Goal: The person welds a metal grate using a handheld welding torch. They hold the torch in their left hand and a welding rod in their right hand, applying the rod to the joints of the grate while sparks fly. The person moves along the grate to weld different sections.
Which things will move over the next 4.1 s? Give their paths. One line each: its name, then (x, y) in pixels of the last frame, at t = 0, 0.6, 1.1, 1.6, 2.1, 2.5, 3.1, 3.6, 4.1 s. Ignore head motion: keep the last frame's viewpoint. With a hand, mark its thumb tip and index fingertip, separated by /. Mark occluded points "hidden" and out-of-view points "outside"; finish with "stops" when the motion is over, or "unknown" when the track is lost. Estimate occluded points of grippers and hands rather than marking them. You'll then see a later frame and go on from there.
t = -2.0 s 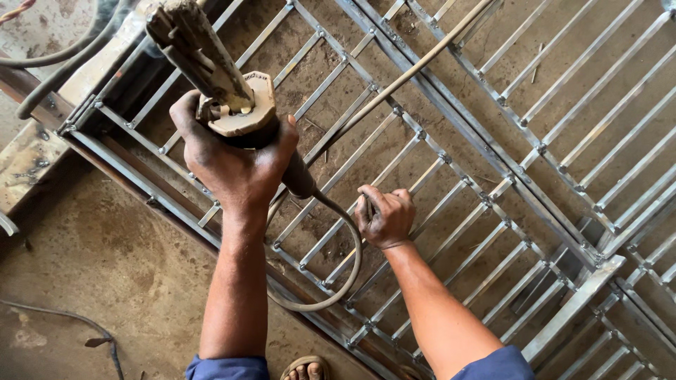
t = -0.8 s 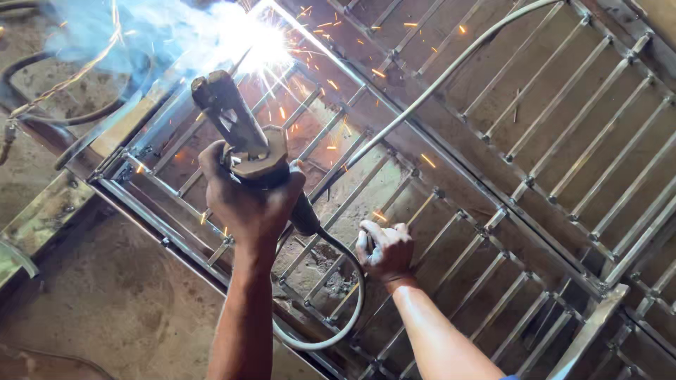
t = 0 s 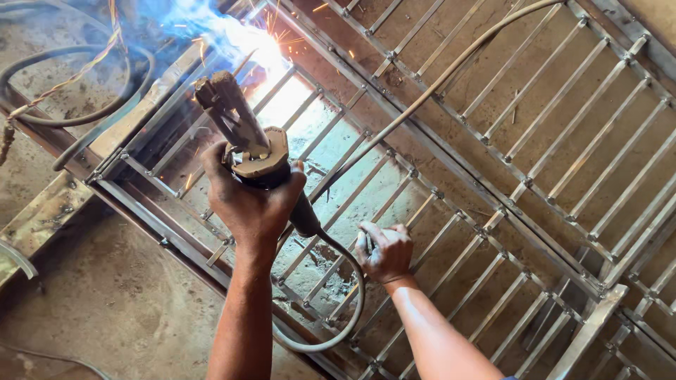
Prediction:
welding torch (electrode holder) with black handle: (260, 158) (258, 157) (270, 179) (276, 176) (277, 175) (280, 175) (283, 175) (283, 173) (287, 192)
left hand: (297, 165)/(237, 141) (295, 165)/(235, 144) (304, 184)/(247, 162) (309, 185)/(253, 159) (313, 183)/(255, 160) (314, 182)/(256, 160) (315, 187)/(255, 159) (316, 188)/(258, 159) (318, 203)/(263, 171)

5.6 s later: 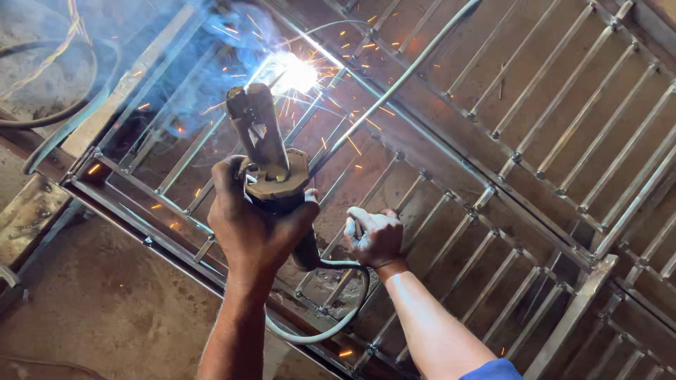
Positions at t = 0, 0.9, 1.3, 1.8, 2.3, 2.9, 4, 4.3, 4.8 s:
welding torch (electrode holder) with black handle: (277, 178) (277, 177) (278, 178) (296, 191) (299, 190) (300, 190) (302, 188) (303, 185) (324, 154)
left hand: (310, 196)/(252, 163) (311, 194)/(255, 160) (310, 196)/(252, 161) (321, 207)/(266, 172) (326, 214)/(268, 172) (327, 216)/(271, 170) (329, 214)/(274, 173) (328, 207)/(274, 166) (344, 170)/(299, 133)

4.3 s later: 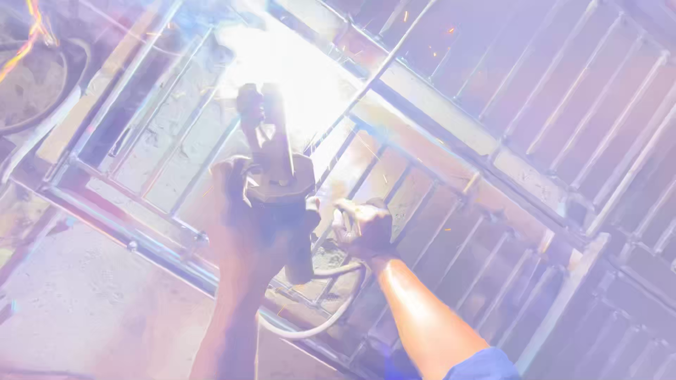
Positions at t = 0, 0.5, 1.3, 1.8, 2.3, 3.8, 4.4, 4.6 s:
welding torch (electrode holder) with black handle: (280, 180) (301, 147) (307, 148) (309, 148) (310, 148) (291, 170) stops
left hand: (308, 202)/(248, 162) (323, 162)/(273, 127) (331, 178)/(278, 130) (330, 169)/(283, 128) (333, 175)/(282, 131) (313, 185)/(262, 153) (315, 196)/(261, 153) (317, 194)/(263, 153)

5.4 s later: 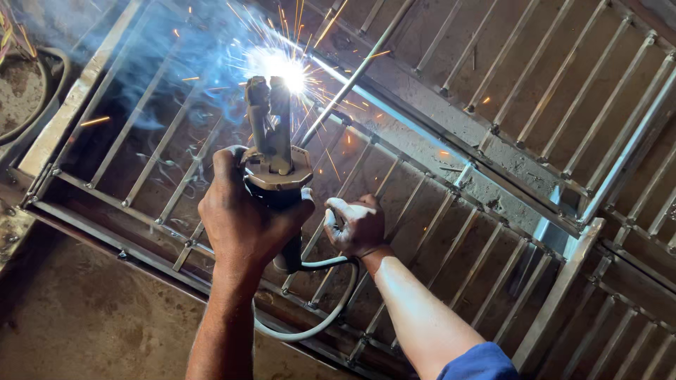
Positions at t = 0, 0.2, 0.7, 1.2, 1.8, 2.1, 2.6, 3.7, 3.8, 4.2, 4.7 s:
welding torch (electrode holder) with black handle: (278, 170) (279, 170) (279, 169) (289, 200) (295, 194) (296, 194) (299, 192) (301, 192) (301, 191) (299, 229) (177, 292)
left hand: (307, 194)/(249, 156) (308, 194)/(249, 153) (305, 194)/(250, 155) (316, 212)/(261, 172) (320, 216)/(269, 173) (327, 218)/(270, 171) (327, 215)/(274, 168) (324, 212)/(276, 174) (324, 212)/(275, 175) (326, 239)/(275, 202) (230, 298)/(152, 261)

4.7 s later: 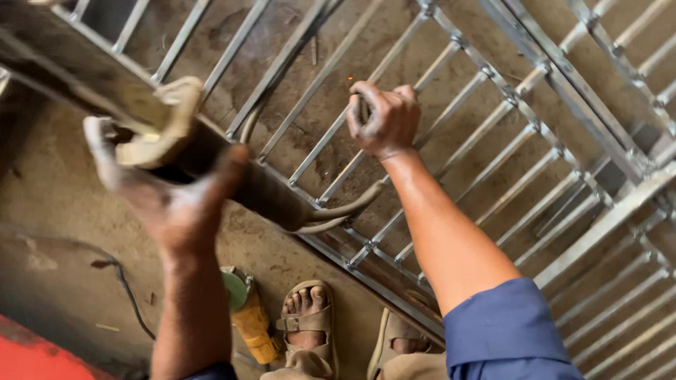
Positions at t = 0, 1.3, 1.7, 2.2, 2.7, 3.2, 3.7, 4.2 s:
welding torch (electrode holder) with black handle: (164, 132) (59, 165) (63, 160) (65, 159) (67, 158) (70, 157) (73, 157) (90, 186)
left hand: (228, 151)/(134, 91) (103, 156)/(38, 154) (114, 153)/(44, 155) (111, 150)/(39, 157) (114, 148)/(42, 154) (117, 151)/(42, 155) (120, 149)/(46, 155) (138, 183)/(76, 175)

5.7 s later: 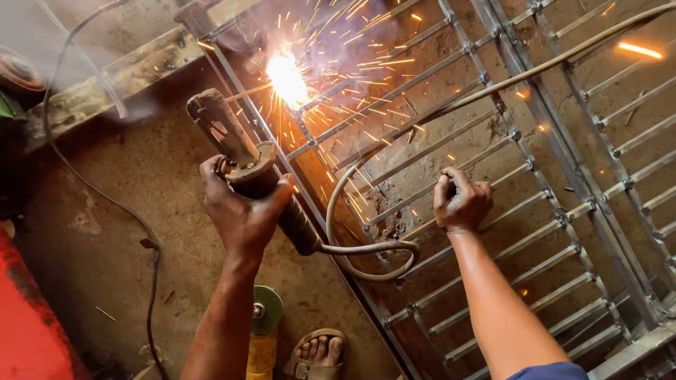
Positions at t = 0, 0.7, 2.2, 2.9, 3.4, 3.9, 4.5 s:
welding torch (electrode holder) with black handle: (251, 168) (253, 169) (269, 196) (270, 198) (272, 198) (273, 199) (292, 231)
left hand: (287, 179)/(240, 156) (289, 179)/(241, 159) (303, 208)/(258, 182) (305, 211)/(262, 189) (308, 211)/(264, 188) (307, 211)/(263, 187) (325, 243)/(278, 213)

